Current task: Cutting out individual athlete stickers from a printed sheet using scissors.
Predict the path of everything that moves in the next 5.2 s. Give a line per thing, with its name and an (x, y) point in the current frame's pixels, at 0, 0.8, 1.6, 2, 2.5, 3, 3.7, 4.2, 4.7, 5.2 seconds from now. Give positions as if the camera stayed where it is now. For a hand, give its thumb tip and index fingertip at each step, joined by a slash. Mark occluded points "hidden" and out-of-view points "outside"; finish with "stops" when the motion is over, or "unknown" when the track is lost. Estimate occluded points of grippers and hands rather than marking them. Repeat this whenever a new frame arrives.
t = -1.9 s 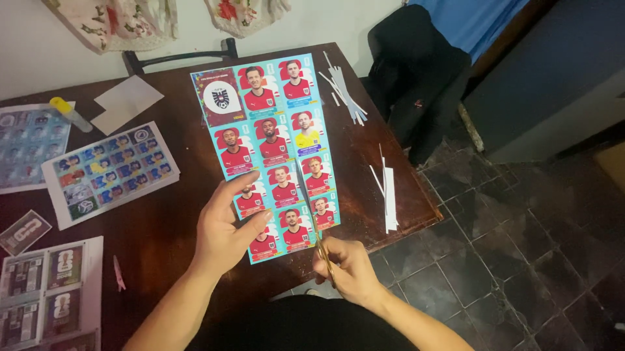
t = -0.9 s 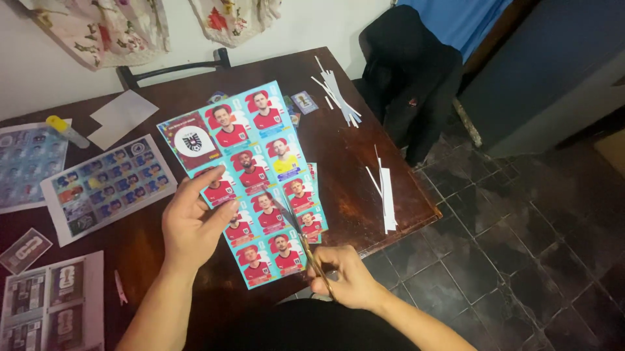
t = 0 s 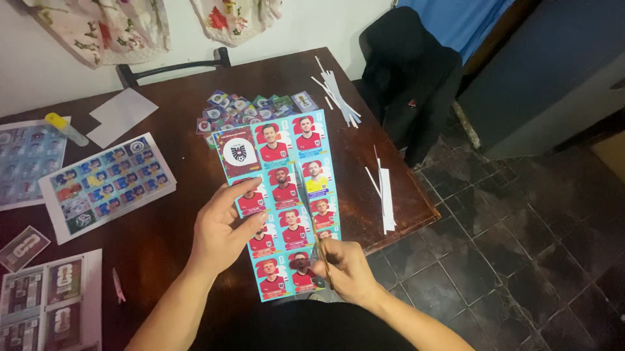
gold-handled scissors: (315, 232) (309, 229) (319, 215) (320, 217) (321, 216) (319, 222) (328, 242) (303, 247) (314, 245) (321, 246)
red-team sticker sheet with crest: (283, 203) (274, 201) (285, 213) (286, 214) (286, 216) (286, 232) (211, 181) (210, 125) (254, 128) (264, 120)
sticker strip with yellow goalkeeper: hidden hidden hidden hidden hidden (321, 187) (305, 210) stops
left hand: (264, 217)/(261, 182) (260, 217)/(254, 182) (273, 221)/(273, 186) (274, 222)/(273, 187) (277, 225)/(277, 190) (279, 231)/(279, 201) (216, 210)/(208, 187) (229, 178)/(210, 141) (262, 180)/(249, 139) (269, 171)/(257, 130)
right hand: (314, 267)/(312, 264) (307, 266)/(315, 264) (311, 240)/(311, 238) (308, 239)/(310, 237) (310, 240)/(318, 242) (310, 232)/(315, 241) (325, 261)/(334, 266) (312, 294)/(318, 280) (325, 293)/(322, 278) (331, 293)/(326, 275)

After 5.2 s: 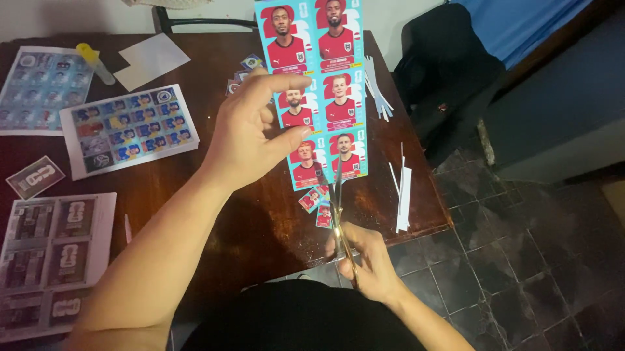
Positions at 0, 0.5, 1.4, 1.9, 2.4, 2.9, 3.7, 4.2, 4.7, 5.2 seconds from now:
red-team sticker sheet with crest: (314, 76) (324, 80) (322, 85) (318, 85) (311, 88) (318, 117) (315, 131) (309, 137) (325, 171) (327, 174)
left hand: (306, 131)/(306, 84) (313, 135)/(315, 89) (311, 140)/(313, 95) (309, 140)/(312, 96) (304, 145)/(307, 101) (310, 171)/(313, 129) (311, 183)/(312, 132) (290, 159)/(289, 116) (302, 181)/(306, 141) (305, 187)/(309, 148)
right hand: (341, 266)/(333, 251) (342, 263)/(334, 250) (338, 261)/(338, 257) (330, 257)/(338, 261) (350, 264)/(338, 265) (341, 256)/(331, 254) (323, 253)/(330, 258) (318, 257)/(328, 261) (332, 255)/(334, 255) (331, 255)/(333, 256)

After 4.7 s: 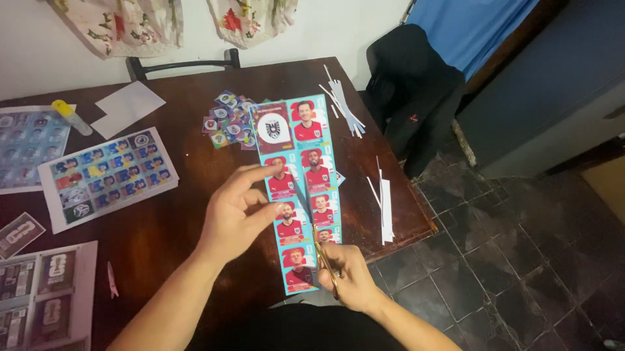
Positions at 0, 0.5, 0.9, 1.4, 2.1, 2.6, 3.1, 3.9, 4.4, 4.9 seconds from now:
gold-handled scissors: (316, 236) (319, 237) (319, 241) (316, 244) (321, 241) (320, 239) (325, 234) (326, 231) (308, 234) (298, 222)
red-team sticker sheet with crest: (301, 195) (302, 198) (298, 197) (297, 209) (300, 222) (297, 223) (302, 230) (304, 230) (293, 234) (282, 233)
sticker strip of four red players: hidden hidden hidden hidden hidden hidden hidden (335, 193) (310, 220) (304, 227)
left hand: (280, 208)/(279, 170) (284, 213)/(282, 176) (284, 213)/(280, 177) (280, 196)/(277, 166) (290, 206)/(289, 177) (290, 207)/(288, 177) (297, 214)/(298, 184) (299, 215)/(300, 186) (289, 222)/(288, 205) (278, 236)/(276, 227)
right hand: (319, 276)/(324, 275) (318, 276)/(323, 276) (312, 273)/(319, 275) (311, 278)/(322, 275) (314, 271)/(321, 273) (311, 271)/(324, 267) (314, 265)/(329, 259) (314, 258)/(323, 255) (300, 237)/(301, 246) (291, 228)/(294, 239)

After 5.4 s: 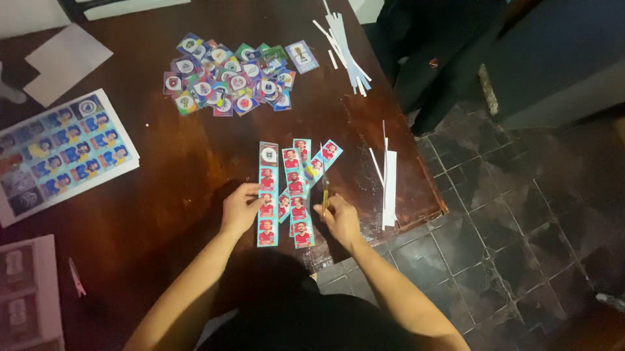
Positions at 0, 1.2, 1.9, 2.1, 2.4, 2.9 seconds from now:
gold-handled scissors: (325, 191) (281, 191) (231, 196) (256, 179) (341, 214) (355, 233)
red-team sticker sheet with crest: (268, 194) (244, 193) (231, 197) stops
sticker strip of four red players: (297, 197) (265, 196) (243, 200) stops
blue-team sticker sheet: (61, 156) (61, 156) (61, 156) (61, 156) (55, 140) (56, 133)
left hand: (264, 200)/(259, 187) (246, 206)/(232, 183) (216, 220)/(210, 197) (126, 186)/(118, 163) (89, 187)/(68, 155) (70, 172)/(71, 174)
right hand: (316, 207)/(327, 213) (276, 208)/(289, 217) (226, 210)/(238, 211) (254, 203)/(259, 207) (331, 239)/(331, 242) (346, 259)/(345, 262)

